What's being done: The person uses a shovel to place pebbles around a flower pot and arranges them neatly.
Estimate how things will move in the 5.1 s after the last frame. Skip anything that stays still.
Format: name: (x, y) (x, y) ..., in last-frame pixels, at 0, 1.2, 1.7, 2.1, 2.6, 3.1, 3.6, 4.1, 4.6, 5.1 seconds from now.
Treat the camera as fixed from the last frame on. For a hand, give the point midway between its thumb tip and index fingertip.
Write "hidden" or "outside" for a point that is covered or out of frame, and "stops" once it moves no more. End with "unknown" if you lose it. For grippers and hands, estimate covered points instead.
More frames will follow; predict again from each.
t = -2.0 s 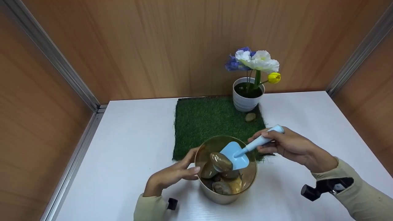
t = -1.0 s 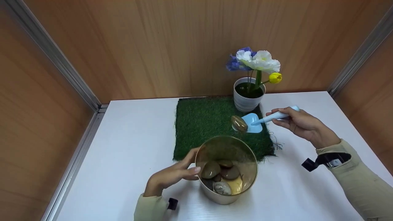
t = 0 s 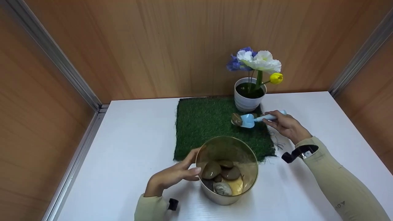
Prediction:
light blue toy shovel: (257, 120) (256, 120) (257, 120) (261, 119) (266, 121) (266, 124) (259, 132) (245, 144) (237, 156) (235, 161)
right hand: (265, 113) (264, 114) (266, 112) (271, 112) (276, 113) (278, 115) (269, 121) (252, 132) (239, 150) (234, 157)

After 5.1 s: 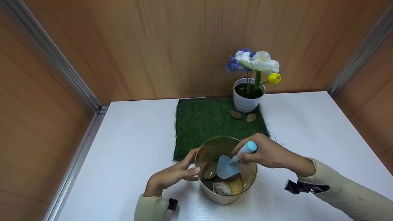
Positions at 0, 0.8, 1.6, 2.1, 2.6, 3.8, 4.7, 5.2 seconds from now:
light blue toy shovel: (234, 160) (232, 169) (230, 176) (230, 176) (230, 177) (234, 169) (235, 167) (236, 166)
right hand: (233, 157) (226, 171) (225, 176) (225, 175) (225, 171) (234, 156) (240, 152) (242, 150)

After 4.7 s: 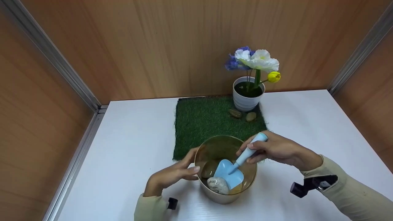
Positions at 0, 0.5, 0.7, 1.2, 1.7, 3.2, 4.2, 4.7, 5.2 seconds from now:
light blue toy shovel: (235, 166) (236, 165) (236, 163) (243, 151) (252, 135) (246, 119) (242, 117) stops
whitish-gray mottled pebble: (218, 185) (216, 184) (216, 181) (222, 166) (229, 144) (227, 118) (224, 113) (224, 111) (225, 108)
right hand: (240, 151) (241, 149) (242, 147) (251, 136) (261, 121) (257, 111) (249, 113) stops

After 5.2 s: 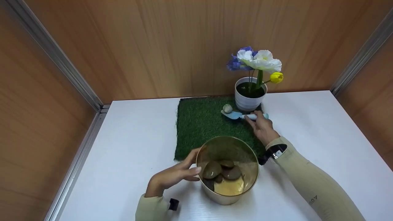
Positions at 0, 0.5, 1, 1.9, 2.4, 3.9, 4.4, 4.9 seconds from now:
light blue toy shovel: (243, 117) (244, 117) (250, 118) (249, 137) (243, 149) (231, 165) (231, 167) (237, 169)
round reddish-brown pebble: (231, 173) (231, 173) (231, 173) (231, 173) (231, 173) (231, 173) (232, 176) (234, 187)
right hand: (254, 112) (253, 112) (262, 111) (260, 125) (247, 142) (232, 181) (231, 181) (233, 172)

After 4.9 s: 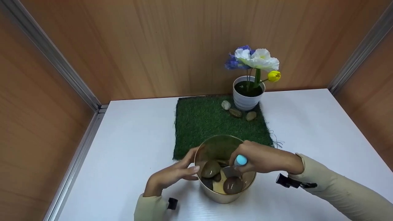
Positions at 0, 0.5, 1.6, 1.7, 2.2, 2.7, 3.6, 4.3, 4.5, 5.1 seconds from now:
light blue toy shovel: (235, 168) (235, 170) (231, 175) (231, 174) (231, 172) (230, 170) (236, 165) (239, 163) (243, 156) (263, 125)
round reddish-brown pebble: (233, 185) (231, 188) (229, 191) (229, 191) (227, 192) (225, 189) (223, 184) (224, 180) (227, 172) (244, 135)
right hand: (231, 170) (230, 171) (225, 171) (225, 170) (225, 165) (228, 159) (239, 149) (244, 145) (249, 139) (273, 111)

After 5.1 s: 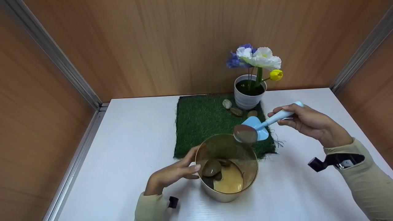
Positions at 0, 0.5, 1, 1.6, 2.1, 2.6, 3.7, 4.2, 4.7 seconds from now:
light blue toy shovel: (265, 124) (271, 119) (274, 124) (274, 126) (278, 127) (284, 127) (270, 125) (250, 139) (240, 148)
round reddish-brown pebble: (245, 134) (253, 125) (254, 127) (253, 125) stops
right hand: (275, 110) (281, 108) (280, 115) (281, 118) (285, 118) (293, 117) (283, 113) (258, 125) (243, 138)

